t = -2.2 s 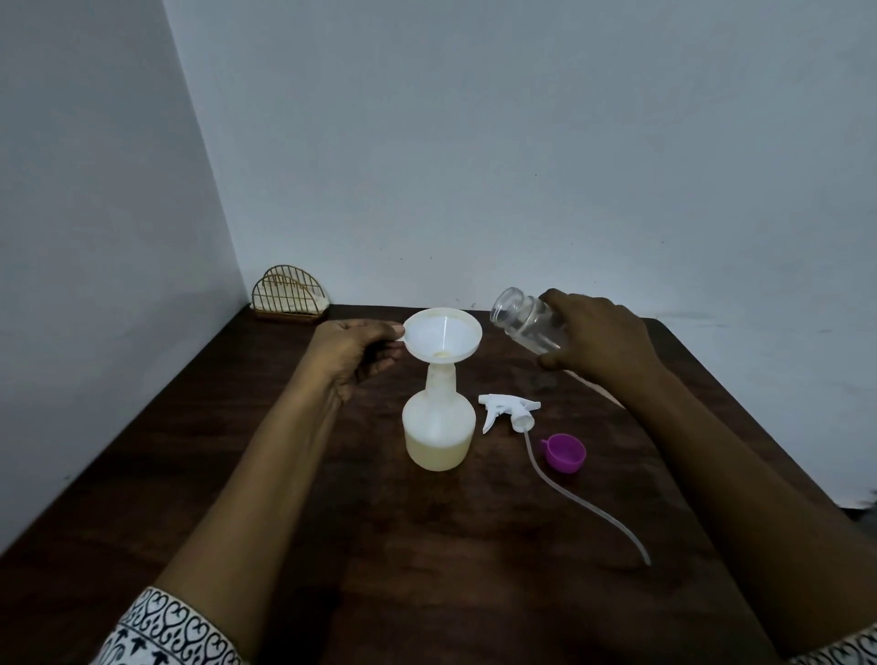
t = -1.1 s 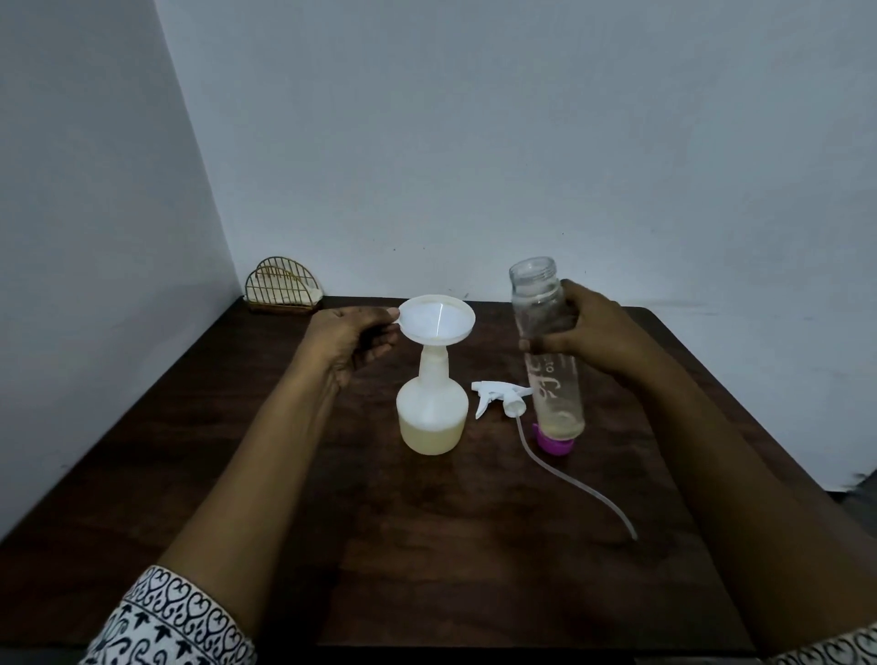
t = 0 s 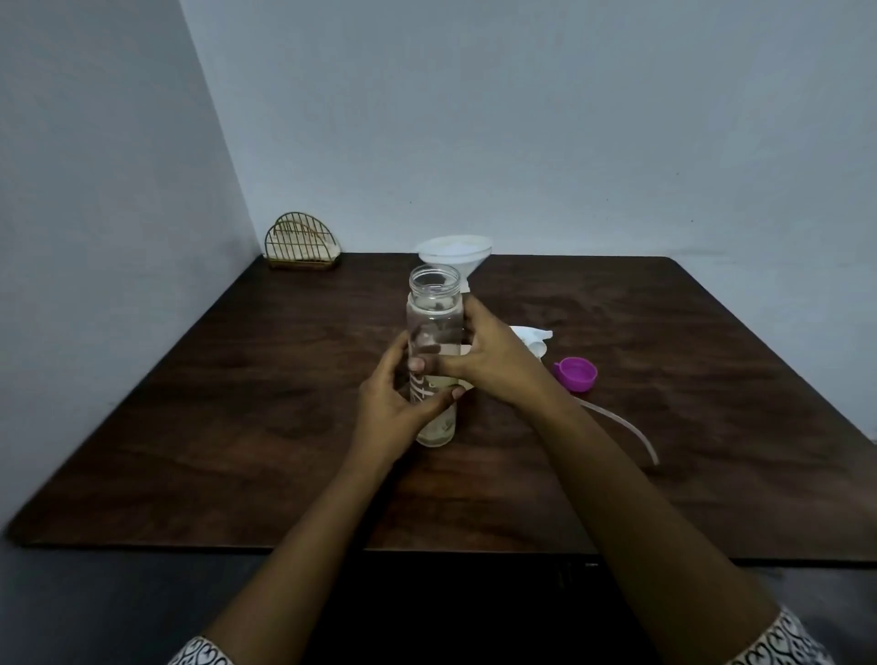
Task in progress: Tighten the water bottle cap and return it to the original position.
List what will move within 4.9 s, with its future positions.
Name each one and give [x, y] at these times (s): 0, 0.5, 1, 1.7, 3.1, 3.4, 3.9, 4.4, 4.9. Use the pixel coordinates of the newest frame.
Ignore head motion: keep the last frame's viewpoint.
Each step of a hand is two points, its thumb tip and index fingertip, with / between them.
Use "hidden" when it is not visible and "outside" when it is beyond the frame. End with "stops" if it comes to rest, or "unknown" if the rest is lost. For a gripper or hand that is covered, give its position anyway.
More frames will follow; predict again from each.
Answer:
purple bottle cap: [577, 373] [563, 369] [523, 313] [419, 280] [416, 287] stops
left hand: [458, 394]/[418, 330] [463, 393]/[413, 338] [461, 394]/[415, 339] [447, 401]/[411, 340] stops
right hand: [404, 362]/[426, 313] [555, 370]/[553, 351] [504, 344]/[498, 301] [416, 301]/[420, 257] [410, 284]/[389, 257] [384, 286]/[426, 269] [379, 248]/[428, 258] [379, 293]/[434, 278] [418, 307]/[383, 277]

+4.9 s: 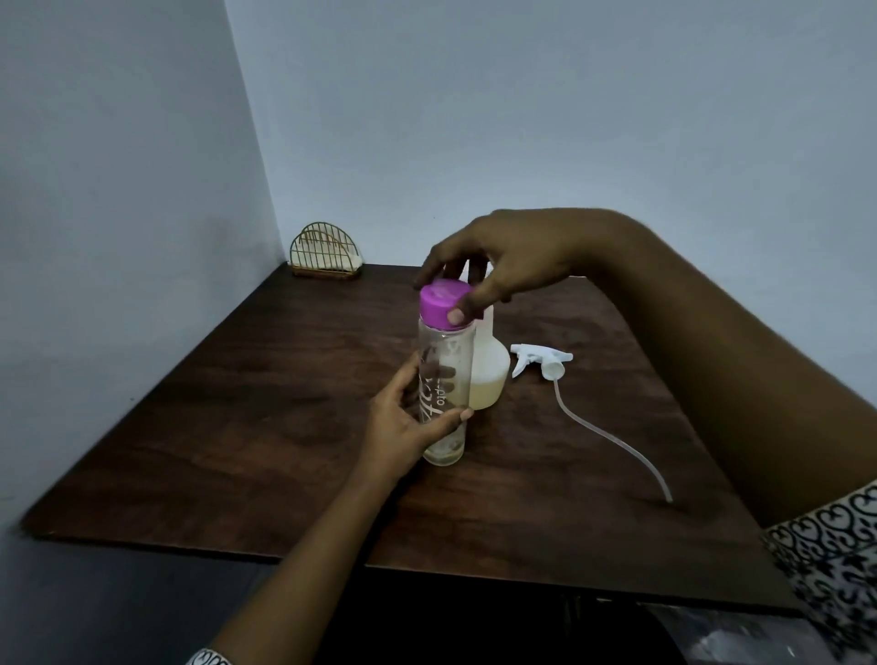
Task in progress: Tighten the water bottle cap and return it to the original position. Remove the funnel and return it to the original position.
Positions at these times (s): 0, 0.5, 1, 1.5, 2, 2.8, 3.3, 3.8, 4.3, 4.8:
clear water bottle: [445, 380] [445, 380] [445, 380] [366, 326] [372, 242] [372, 224] stops
purple bottle cap: [447, 303] [443, 298] [450, 303] [366, 260] [374, 191] [374, 177] stops
left hand: [465, 417]/[438, 353] [467, 416]/[446, 363] [443, 459]/[418, 360] [329, 342]/[318, 330] [339, 302]/[329, 289] [335, 300]/[327, 293] [416, 331]/[417, 303] [502, 334]/[487, 320] stops
right hand: [446, 322]/[412, 290] [415, 308]/[438, 284] [433, 429]/[440, 369] [344, 368]/[373, 333] [352, 270]/[381, 255] [362, 257]/[397, 234] [351, 232]/[324, 224] [449, 261]/[432, 265] [494, 252]/[486, 255] [509, 244]/[509, 247]

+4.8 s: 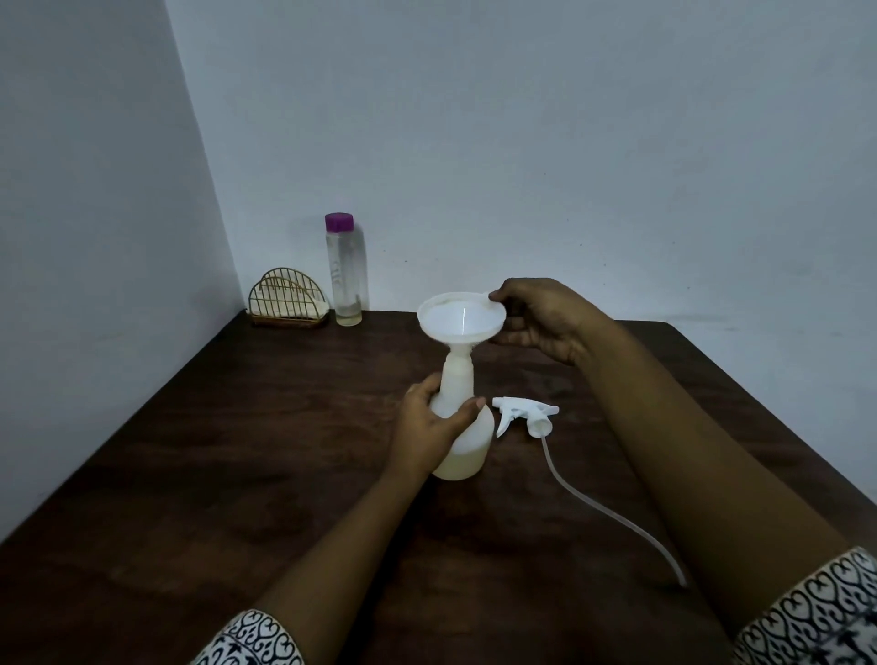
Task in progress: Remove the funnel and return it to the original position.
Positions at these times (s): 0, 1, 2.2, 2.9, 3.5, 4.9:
white plastic funnel: [462, 319] [472, 293] [450, 275] [411, 376] [414, 384] [393, 313]
left hand: [481, 398]/[466, 382] [485, 397]/[465, 383] [420, 383]/[417, 373] [364, 394]/[356, 372] [367, 393]/[355, 370] [375, 369]/[360, 348]
right hand: [488, 297]/[489, 302] [503, 283]/[505, 285] [483, 250]/[486, 259] [447, 379]/[439, 375] [423, 401]/[419, 363] [397, 326]/[407, 292]

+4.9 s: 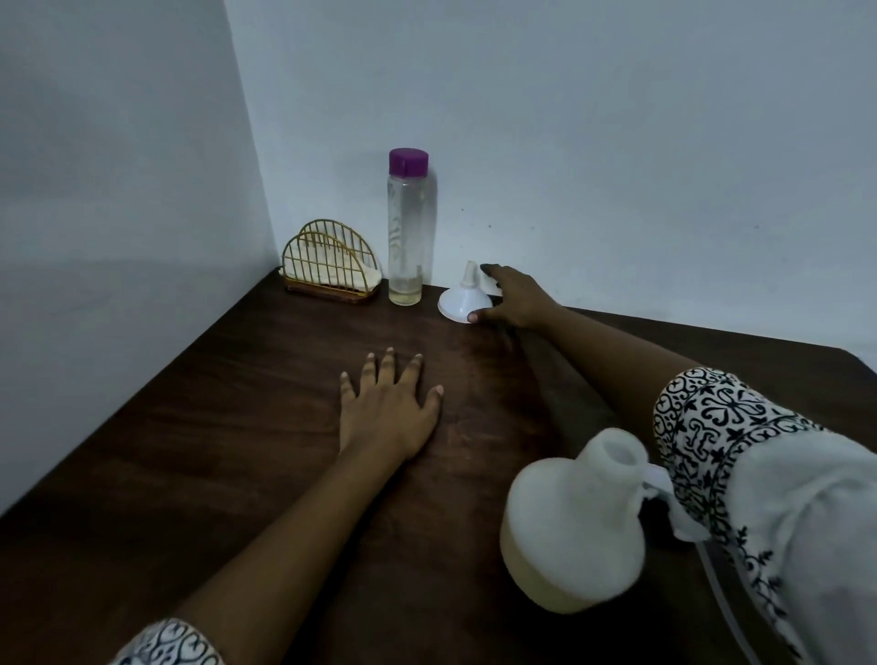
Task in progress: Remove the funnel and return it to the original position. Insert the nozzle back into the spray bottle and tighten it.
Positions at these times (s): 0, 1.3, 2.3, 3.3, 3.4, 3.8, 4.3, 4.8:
white plastic funnel: [466, 299] [483, 315] stops
white spray nozzle with tube: [670, 499] [674, 497] outside outside outside outside [608, 372] [608, 387]
translucent white spray bottle: [575, 528] [575, 528] [575, 528] [575, 528] [572, 533] [566, 522] [562, 518] [560, 515]
left hand: [438, 382]/[418, 346] outside [668, 346]/[679, 297] [641, 437]/[643, 386] [643, 451]/[640, 402] [637, 506]/[599, 417] [627, 516]/[599, 452] [621, 513]/[596, 454]
right hand: [468, 317]/[485, 270] [675, 506]/[700, 521] outside outside outside [853, 372]/[825, 327] [628, 452]/[611, 409] [631, 466]/[613, 429]

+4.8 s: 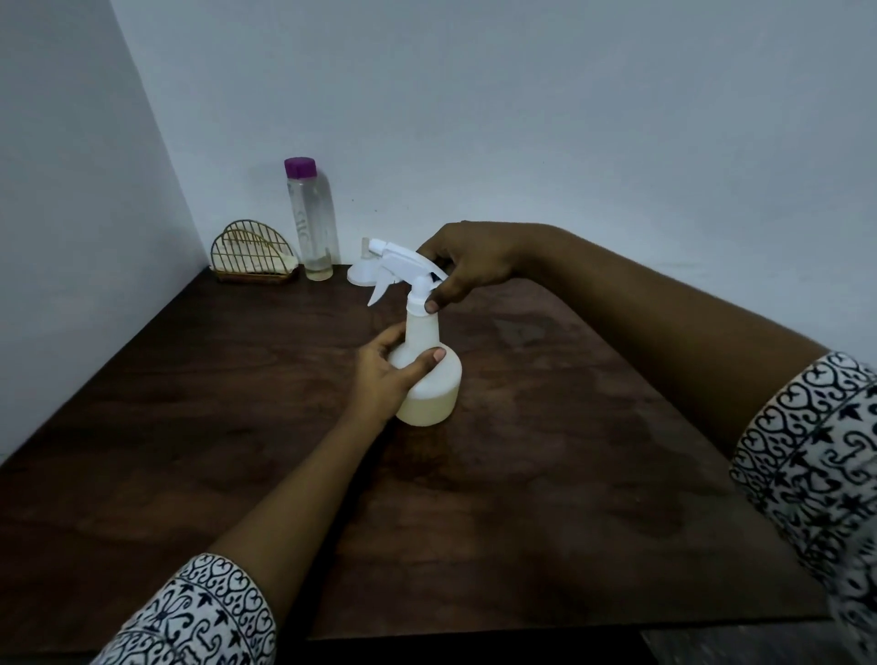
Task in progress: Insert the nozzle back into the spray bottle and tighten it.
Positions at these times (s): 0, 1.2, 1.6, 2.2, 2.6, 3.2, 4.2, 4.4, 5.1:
white spray nozzle with tube: [408, 270] [415, 267] [411, 268] [424, 263] [423, 264] [439, 268] [427, 257] [430, 261] [423, 267]
right hand: [424, 308]/[417, 294] [399, 303]/[422, 296] [425, 301]/[414, 295] [389, 305]/[436, 297] [417, 306]/[420, 279] [395, 302]/[424, 284] [408, 292]/[420, 284] [427, 297]/[418, 283] [420, 313]/[413, 288]

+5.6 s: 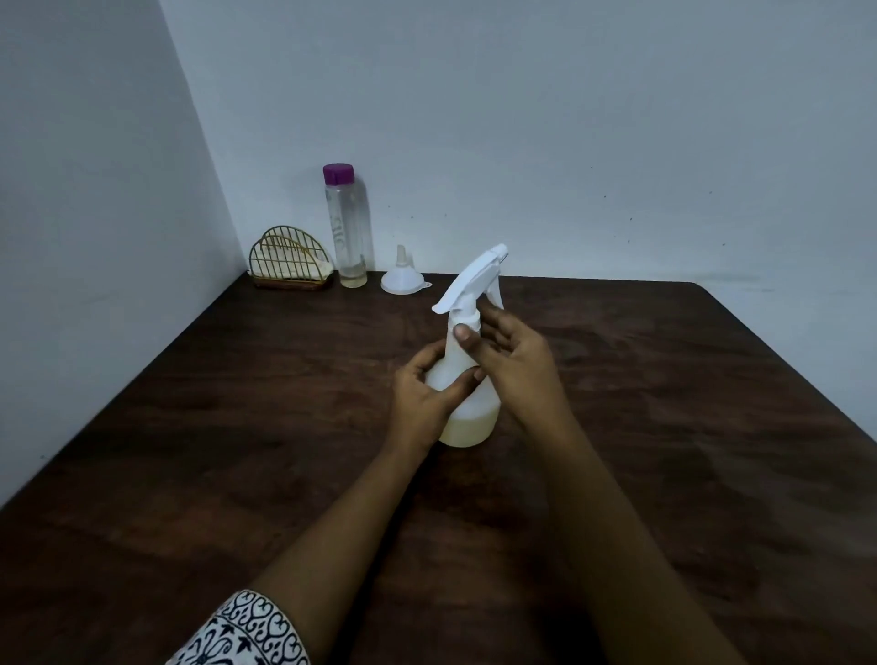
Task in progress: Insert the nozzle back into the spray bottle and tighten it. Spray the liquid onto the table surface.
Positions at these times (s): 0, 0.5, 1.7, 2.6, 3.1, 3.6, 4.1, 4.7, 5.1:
white spray nozzle with tube: [473, 281] [474, 283] [480, 283] [497, 285] [495, 283] [527, 289] [517, 288] [515, 348] [557, 369]
translucent white spray bottle: [466, 398] [465, 399] [462, 398] [477, 393] [479, 391] [500, 398] [553, 413] [621, 446] [691, 466]
left hand: [484, 366]/[469, 340] [482, 365]/[466, 338] [484, 368]/[466, 343] [512, 399]/[469, 348] [505, 412]/[465, 347] [388, 399]/[362, 362] [348, 384]/[320, 361] [346, 385]/[319, 362] [332, 388]/[316, 363]
right hand: [452, 331]/[467, 301] [446, 324]/[468, 293] [450, 323]/[474, 304] [461, 318]/[473, 322] [472, 323]/[474, 308] [490, 317]/[525, 285] [500, 333]/[483, 312] [507, 384]/[480, 359] [548, 406]/[531, 392]

